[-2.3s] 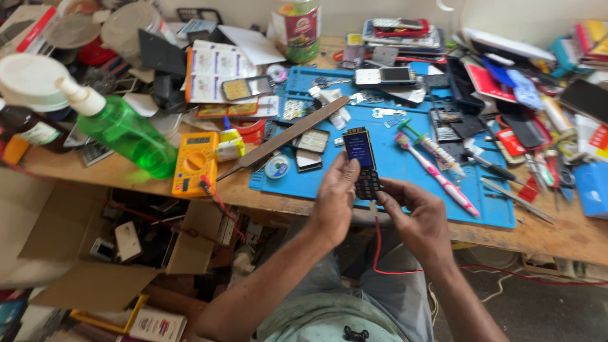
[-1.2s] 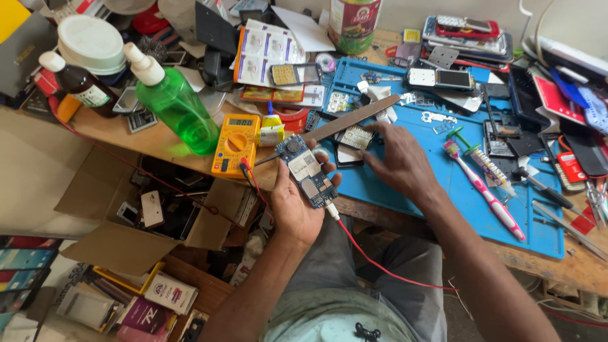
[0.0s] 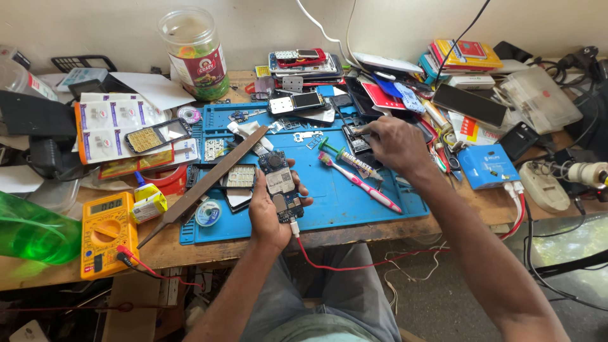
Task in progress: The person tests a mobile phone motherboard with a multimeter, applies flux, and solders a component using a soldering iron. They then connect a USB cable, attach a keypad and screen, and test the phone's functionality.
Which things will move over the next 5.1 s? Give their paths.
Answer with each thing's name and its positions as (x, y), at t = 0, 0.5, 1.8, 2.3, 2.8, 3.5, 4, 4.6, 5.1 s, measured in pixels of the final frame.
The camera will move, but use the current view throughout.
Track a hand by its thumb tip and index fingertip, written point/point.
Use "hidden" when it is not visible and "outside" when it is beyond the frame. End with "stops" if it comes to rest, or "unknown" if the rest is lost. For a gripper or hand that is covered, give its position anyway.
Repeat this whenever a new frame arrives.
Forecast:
phone motherboard with screen: (281, 186) (282, 187) (289, 184) (295, 185) (299, 190) (297, 192) (294, 192) (296, 164) (322, 163)
black phone battery: hidden hidden (357, 216) (342, 189) (296, 185) (296, 190) (297, 196) (303, 169) hidden
red USB cable: (385, 261) (388, 262) (359, 275) (363, 275) (362, 281) (359, 278) (355, 279) (361, 291) (368, 278)
left hand: (255, 171)/(290, 163) (256, 170)/(290, 163) (266, 166)/(300, 159) (274, 167)/(307, 165) (282, 166)/(311, 167) (277, 167)/(308, 168) (274, 167)/(308, 175) (288, 154)/(288, 148) (325, 175)/(316, 146)
right hand: (368, 140)/(364, 133) (374, 146)/(375, 131) (365, 241)/(363, 223) (339, 215)/(339, 168) (304, 209)/(298, 182) (305, 215)/(297, 188) (305, 220)/(296, 189) (310, 190)/(311, 165) (330, 182)/(330, 166)

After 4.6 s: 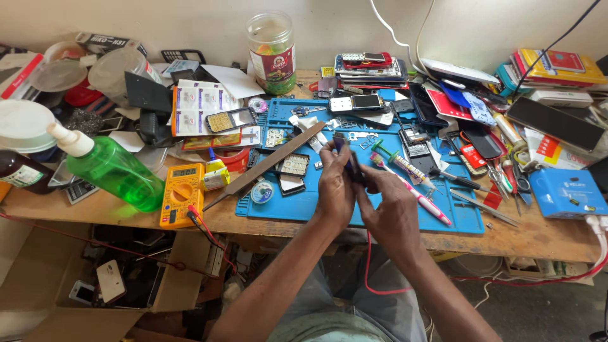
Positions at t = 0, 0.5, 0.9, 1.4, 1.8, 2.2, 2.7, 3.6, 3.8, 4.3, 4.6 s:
phone motherboard with screen: (348, 160) (373, 162) (373, 165) (364, 162) (298, 121) (358, 168) (364, 179) (344, 160) stops
red USB cable: (394, 293) (404, 282) (406, 291) (407, 287) (384, 277) (410, 285) (410, 289) (403, 277) (441, 267) (402, 278) (400, 275)
left hand: (341, 149)/(342, 144) (374, 174)/(370, 145) (375, 175)/(372, 150) (368, 171)/(367, 160) (318, 127)/(315, 125) (364, 180)/(355, 152) (368, 189)/(363, 162) (348, 161)/(341, 150) (347, 161)/(341, 150) (349, 163)/(338, 150) (348, 164)/(335, 152)
right hand: (357, 186)/(362, 161) (378, 181)/(380, 167) (378, 186)/(383, 162) (376, 191)/(379, 169) (365, 219)/(363, 236) (373, 192)/(379, 168) (373, 196)/(377, 172) (386, 197)/(377, 195) (369, 199)/(363, 204) stops

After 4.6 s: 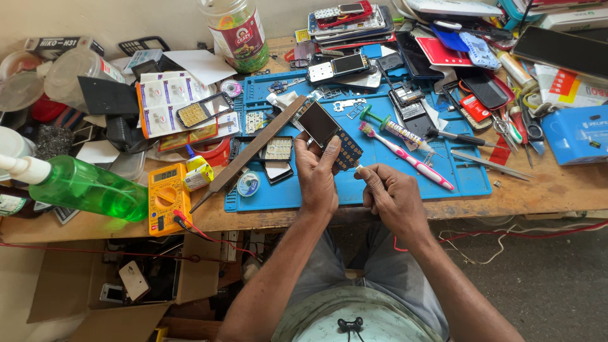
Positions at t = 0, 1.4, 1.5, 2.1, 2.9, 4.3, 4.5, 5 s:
phone motherboard with screen: (329, 135) (339, 137) (339, 137) (369, 151) (362, 155) (352, 165) (361, 160) (364, 163)
red USB cable: (402, 250) (400, 251) (403, 252) (415, 252) (410, 250) (412, 256) (411, 250) (407, 248)
left hand: (334, 141)/(320, 128) (344, 145)/(327, 129) (346, 144)/(331, 127) (369, 165)/(361, 129) (360, 166)/(354, 140) (350, 171)/(347, 143) (357, 169)/(352, 141) (360, 170)/(353, 140)
right hand: (361, 170)/(355, 180) (364, 176)/(358, 186) (365, 177)/(360, 186) (378, 164)/(380, 131) (367, 175)/(373, 135) (361, 179)/(366, 144) (364, 181)/(373, 140) (369, 180)/(375, 143)

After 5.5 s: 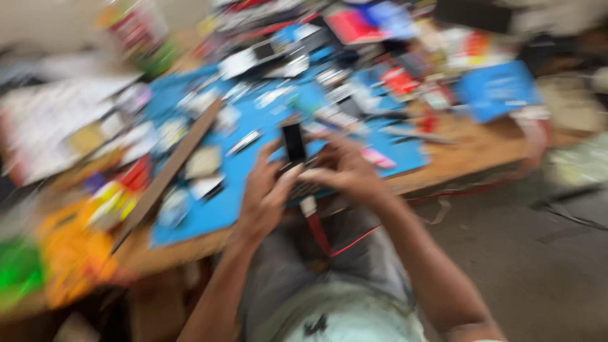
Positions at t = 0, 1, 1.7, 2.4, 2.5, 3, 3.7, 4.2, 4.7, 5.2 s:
phone motherboard with screen: (297, 157) (285, 164) (282, 161) (278, 158) (275, 159) (250, 170) (250, 171) (297, 163) (303, 160) (305, 158)
red USB cable: (363, 237) (375, 250) (373, 253) (413, 233) (413, 231) (404, 218) (403, 217) (366, 242) stops
left hand: (295, 168)/(290, 156) (282, 171)/(272, 145) (279, 168)/(270, 140) (271, 165)/(262, 135) (271, 167)/(260, 136) (236, 175)/(217, 146) (236, 172)/(219, 144) (293, 178)/(282, 151) (299, 175)/(288, 147) (300, 171)/(288, 139)
right hand: (307, 177)/(304, 139) (300, 181)/(291, 139) (296, 180)/(287, 135) (293, 178)/(284, 133) (291, 179)/(283, 133) (291, 188)/(282, 147) (296, 189)/(286, 151) (307, 184)/(302, 145) (315, 179)/(312, 137) (313, 176)/(310, 135)

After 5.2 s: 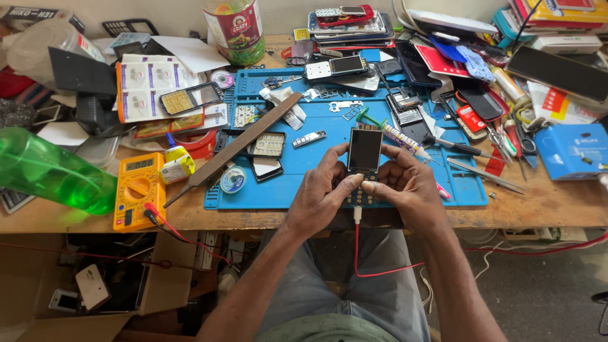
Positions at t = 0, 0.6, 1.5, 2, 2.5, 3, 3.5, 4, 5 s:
phone motherboard with screen: (363, 166) (347, 149) (331, 137) (338, 136) (339, 135) (343, 139) (346, 145) stops
red USB cable: (404, 268) (409, 272) (401, 282) (405, 275) (413, 274) (413, 263) (415, 267) (416, 274) (406, 265)
left hand: (358, 175)/(352, 144) (343, 152)/(345, 138) (319, 140)/(329, 144) (330, 143)/(345, 139) (330, 145)/(347, 141) (337, 147)/(341, 132) (350, 169)/(347, 134) (351, 166)/(348, 138) (348, 165)/(335, 130)
right hand: (366, 186)/(372, 147) (365, 154)/(357, 132) (352, 139)/(341, 116) (349, 144)/(344, 115) (348, 160)/(348, 109) (353, 167)/(358, 121) (359, 171)/(361, 127) (359, 171)/(361, 128) (356, 175)/(358, 132)

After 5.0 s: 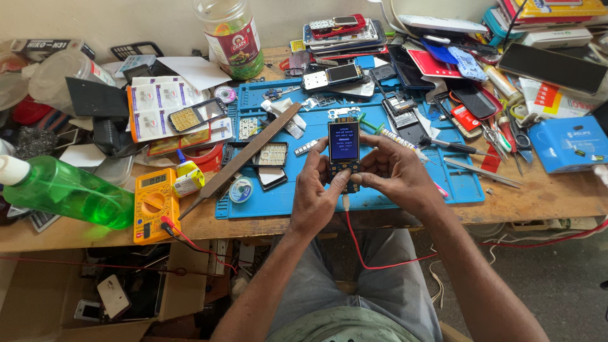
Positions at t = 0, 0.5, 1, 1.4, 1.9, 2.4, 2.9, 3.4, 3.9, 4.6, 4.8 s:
red USB cable: (409, 262) (408, 262) (411, 258) (408, 253) (407, 250) (411, 248) (411, 248) (410, 247) (411, 249) (405, 253) (406, 254)
metal tweezers: (483, 173) (483, 173) (483, 173) (483, 173) (501, 166) (496, 145) (504, 148) (502, 147) (504, 154) (476, 151) (470, 149)
right hand: (356, 179)/(356, 137) (354, 184)/(353, 138) (355, 189)/(357, 138) (481, 170)/(476, 146) (495, 173)/(503, 150) (473, 150)/(494, 144) (477, 153)/(495, 148) (476, 152)/(494, 147) (475, 156)/(492, 155) (472, 168)/(488, 145) (436, 170)/(441, 166)

